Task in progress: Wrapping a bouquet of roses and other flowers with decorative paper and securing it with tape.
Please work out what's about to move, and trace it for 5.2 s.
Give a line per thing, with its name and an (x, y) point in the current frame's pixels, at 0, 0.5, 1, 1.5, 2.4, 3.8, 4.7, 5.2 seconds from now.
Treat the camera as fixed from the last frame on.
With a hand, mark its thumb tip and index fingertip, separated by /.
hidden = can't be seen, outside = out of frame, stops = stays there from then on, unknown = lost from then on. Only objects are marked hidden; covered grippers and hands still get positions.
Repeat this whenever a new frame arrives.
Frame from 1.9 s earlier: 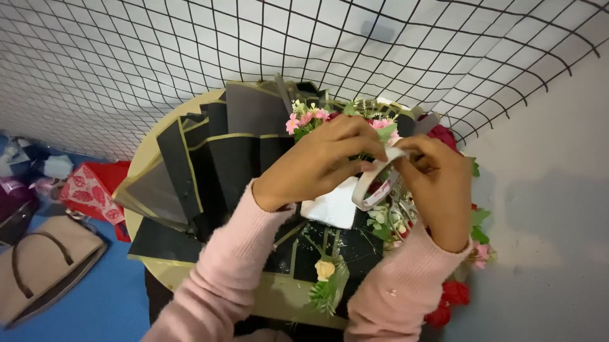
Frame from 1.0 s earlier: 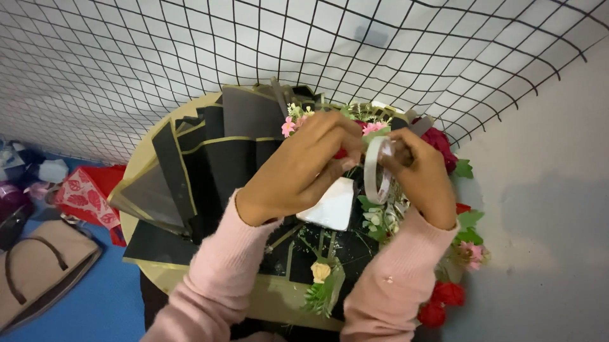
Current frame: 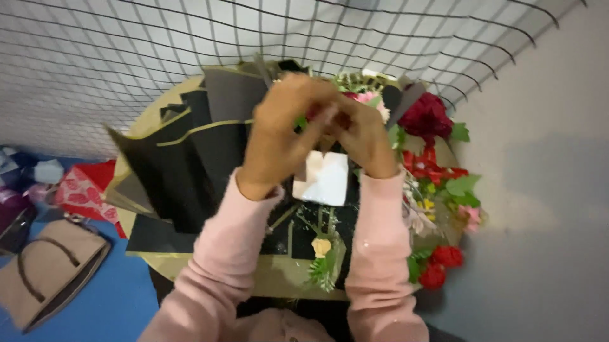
roll of clear tape: (350, 175) (351, 202) (353, 197) (350, 194) hidden (307, 259) (383, 143) (374, 152)
silver metal scissors: (415, 204) (401, 194) (394, 190) (438, 190) (407, 193) (317, 232) (402, 154) (402, 154)
left hand: (334, 105)/(339, 101) (378, 164)/(390, 147) (383, 163)/(395, 151) (373, 150)/(382, 134) (380, 159)/(386, 141) (351, 143)/(361, 91) (371, 165)/(385, 96) (375, 139)/(382, 89)
right hand: (320, 114)/(319, 112) (362, 192)/(366, 170) (378, 192)/(397, 178) (415, 204)/(439, 174) (394, 225)/(405, 181) (318, 244)/(322, 232) (383, 151)/(377, 162) (381, 153)/(381, 160)

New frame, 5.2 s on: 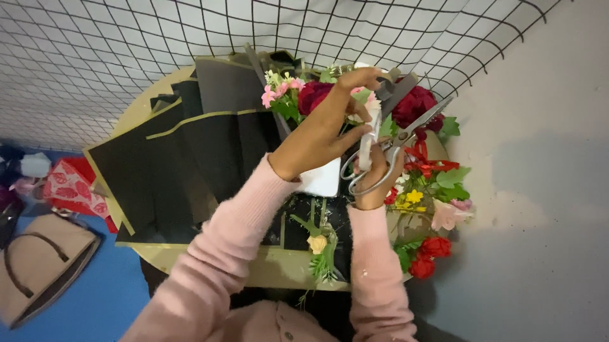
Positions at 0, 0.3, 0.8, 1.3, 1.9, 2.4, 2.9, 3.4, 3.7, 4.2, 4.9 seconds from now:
roll of clear tape: (368, 143) (366, 142) (362, 143) (360, 144) (359, 145) (353, 148) (328, 164) (314, 172) (314, 170) (321, 160) (314, 168)
silver metal scissors: (396, 143) (395, 142) (391, 142) (388, 143) (385, 144) (375, 143) (391, 167) (379, 164) (378, 161) (387, 157) (375, 166)
left hand: (370, 128)/(377, 77) (364, 127)/(370, 71) (362, 122)/(366, 70) (354, 110)/(359, 69) (356, 117)/(355, 63) (354, 117)/(349, 58) (355, 115)/(353, 64) (350, 122)/(356, 76) (352, 129)/(358, 74) (332, 139)/(368, 81) (333, 130)/(365, 73)
right hand: (375, 143)/(375, 150) (373, 141)/(382, 135) (367, 141)/(374, 149) (365, 144)/(371, 144) (363, 147)/(365, 148) (348, 150)/(360, 144) (372, 168)/(381, 145) (373, 194)/(373, 152) (374, 191)/(371, 155) (383, 187)/(382, 157) (364, 196)/(378, 157)

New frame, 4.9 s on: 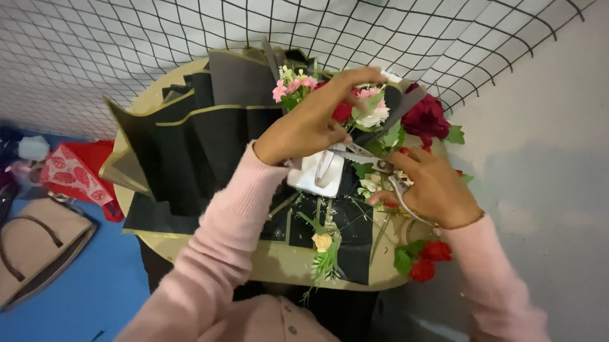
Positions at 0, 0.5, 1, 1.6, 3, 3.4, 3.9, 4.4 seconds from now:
roll of clear tape: (327, 167) (318, 170) (316, 172) (317, 176) (247, 194) stops
silver metal scissors: (386, 169) (371, 176) (376, 172) (369, 173) (289, 218) stops
left hand: (345, 131)/(383, 77) (351, 126)/(371, 71) (361, 118)/(372, 76) (327, 121)/(355, 87) (312, 98)/(344, 59) (318, 104)/(348, 69) (327, 94)/(353, 80) (342, 109)/(350, 97)
right hand: (369, 198)/(385, 160) (362, 212)/(370, 167) (368, 207)/(376, 161) (365, 209)/(373, 173) (396, 118)/(387, 117) (362, 121)/(362, 106) (366, 115)/(367, 114) (281, 153)/(287, 148)

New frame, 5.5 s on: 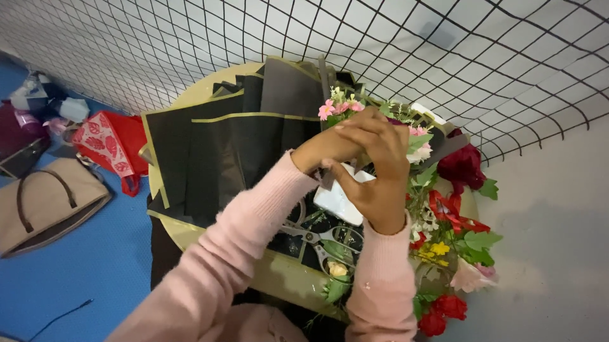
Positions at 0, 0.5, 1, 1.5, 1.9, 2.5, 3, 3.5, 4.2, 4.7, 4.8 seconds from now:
left hand: (380, 159)/(383, 129) (388, 109)/(389, 111) (397, 109)/(410, 108) (395, 129)/(395, 127) (377, 153)/(391, 119) (409, 132)/(414, 124) (395, 153)/(404, 129) (384, 167)/(389, 145) (407, 133)/(415, 132) (387, 89)/(405, 117) (380, 78)/(406, 106)
right hand: (321, 154)/(334, 127) (414, 132)/(413, 132) (396, 141)/(398, 138) (346, 158)/(353, 150) (341, 156)/(344, 147) (351, 138)/(355, 115) (341, 146)/(348, 143) (339, 148)/(350, 150) (353, 142)/(353, 142) (415, 129)/(422, 119) (427, 134)/(430, 129)

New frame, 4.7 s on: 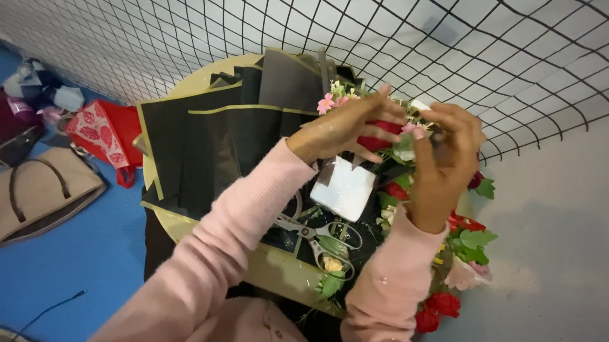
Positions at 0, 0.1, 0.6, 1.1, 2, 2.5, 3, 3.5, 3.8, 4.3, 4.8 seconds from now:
left hand: (388, 84)/(406, 113) (382, 72)/(407, 102) (378, 74)/(405, 88) (401, 109)/(407, 93) (396, 106)/(400, 113) (392, 95)/(401, 113) (386, 88)/(403, 110) (387, 97)/(388, 106) (369, 82)/(367, 82) (368, 82)/(361, 79) (370, 80)/(360, 77)
right hand: (416, 125)/(423, 115) (428, 130)/(430, 126) (389, 144)/(385, 148) (379, 164)/(380, 175) (362, 141)/(369, 147) (359, 130)/(392, 143) (365, 132)/(380, 135) (355, 148)/(361, 145) (351, 145)/(356, 150) (350, 140)/(351, 145) (352, 138)/(353, 142)

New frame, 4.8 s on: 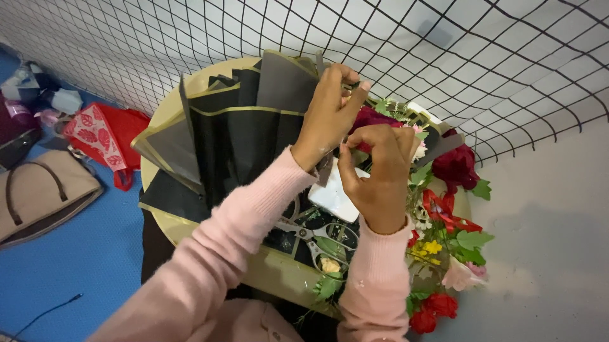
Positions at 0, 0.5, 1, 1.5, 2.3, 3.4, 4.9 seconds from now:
roll of clear tape: (292, 208) (292, 208) (292, 208) (292, 208) (292, 208) (292, 208) (277, 203)
left hand: (366, 83)/(356, 80) (368, 85)/(357, 79) (366, 84)/(355, 79) (361, 79)/(353, 80) (362, 82)/(354, 82) (382, 100)/(383, 98) (277, 184)/(279, 178)
right hand: (348, 140)/(349, 143) (346, 143)/(337, 147) (346, 140)/(338, 143) (360, 145)/(363, 152) (334, 144)/(344, 150) (343, 148)/(328, 134) (324, 256)/(332, 228)

